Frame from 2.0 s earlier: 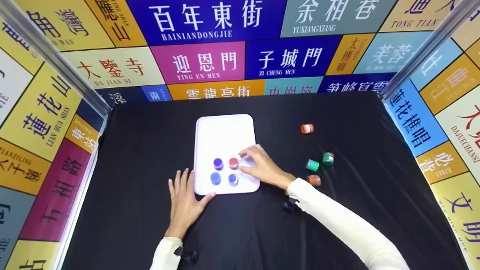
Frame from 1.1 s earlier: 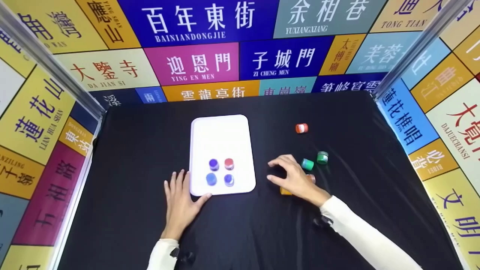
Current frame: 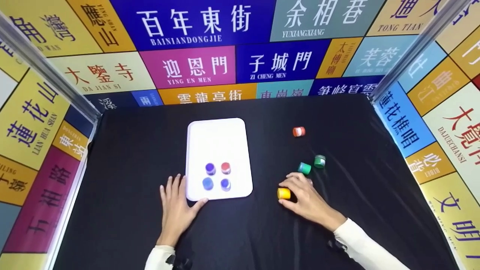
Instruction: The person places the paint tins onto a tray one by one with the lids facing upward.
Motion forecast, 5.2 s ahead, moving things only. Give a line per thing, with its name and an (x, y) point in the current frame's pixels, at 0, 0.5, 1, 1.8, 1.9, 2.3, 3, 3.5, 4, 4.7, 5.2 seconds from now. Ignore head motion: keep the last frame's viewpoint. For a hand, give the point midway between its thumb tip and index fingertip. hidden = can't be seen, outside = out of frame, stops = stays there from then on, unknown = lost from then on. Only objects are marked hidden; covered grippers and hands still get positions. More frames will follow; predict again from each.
yellow paint tin: (283, 194) (284, 193) (282, 187) (258, 171) (255, 168) (243, 160) (238, 167) (238, 178) (239, 181) stops
right hand: (284, 190) (284, 191) (281, 185) (259, 169) (256, 166) (246, 158) (241, 165) (241, 176) (242, 178) (264, 162) (285, 158)

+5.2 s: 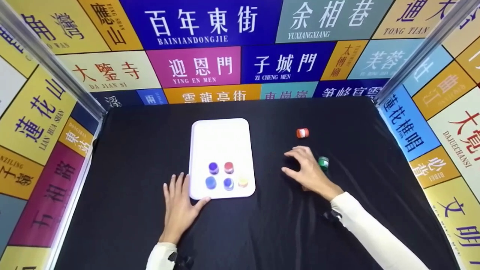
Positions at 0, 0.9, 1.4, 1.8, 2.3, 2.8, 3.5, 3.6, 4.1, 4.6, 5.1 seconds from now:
light green paint tin: (307, 170) (307, 170) (308, 170) (307, 170) (303, 169) (292, 168) (274, 169) (271, 169) (261, 172) (252, 172) (245, 170)
right hand: (288, 159) (308, 165) (308, 165) (307, 165) (304, 165) (293, 165) (277, 166) (274, 166) (264, 169) (255, 170) (249, 166)

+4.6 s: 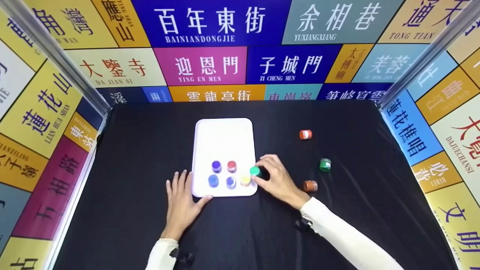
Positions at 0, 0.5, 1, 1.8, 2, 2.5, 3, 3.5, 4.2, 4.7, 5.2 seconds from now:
light green paint tin: (255, 172) (248, 169) (245, 165) stops
right hand: (258, 169) (251, 166) (248, 162) (256, 162) (261, 162) (279, 164) (294, 173) (303, 181) (311, 185) (314, 184) (308, 179)

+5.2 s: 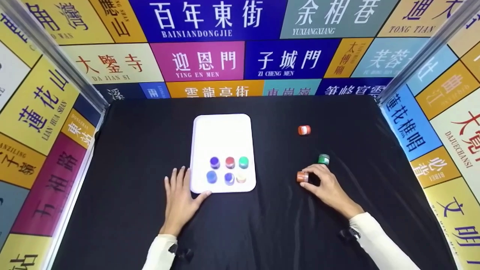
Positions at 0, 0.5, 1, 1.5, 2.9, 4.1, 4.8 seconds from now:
brown paint tin: (302, 177) (288, 168) (276, 159) (267, 154) (232, 147) (219, 149) (219, 150)
right hand: (306, 175) (291, 164) (279, 155) (270, 150) (235, 143) (223, 144) (252, 138)

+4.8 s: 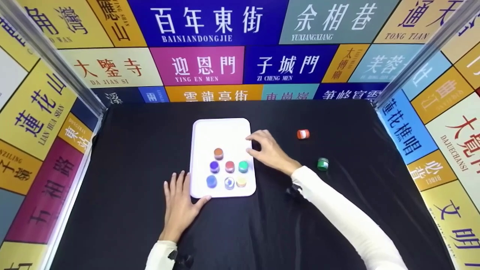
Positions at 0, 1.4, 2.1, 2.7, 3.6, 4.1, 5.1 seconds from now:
orange paint tin: (303, 134) (304, 133) (303, 134) (303, 136) (287, 141) (272, 144) (241, 148)
right hand: (251, 142) (305, 130) (308, 131) (308, 134) (290, 138) (274, 140) (244, 145)

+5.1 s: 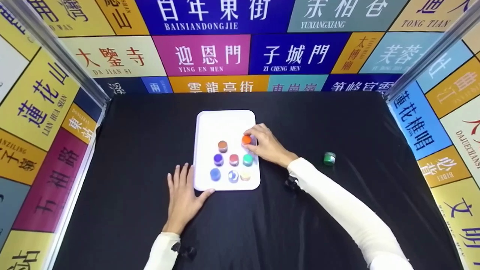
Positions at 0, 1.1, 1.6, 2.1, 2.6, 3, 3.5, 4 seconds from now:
orange paint tin: (246, 141) (237, 145) stops
right hand: (249, 137) (249, 138) (271, 134) (294, 138) (309, 142) (322, 144) (334, 149) (334, 155)

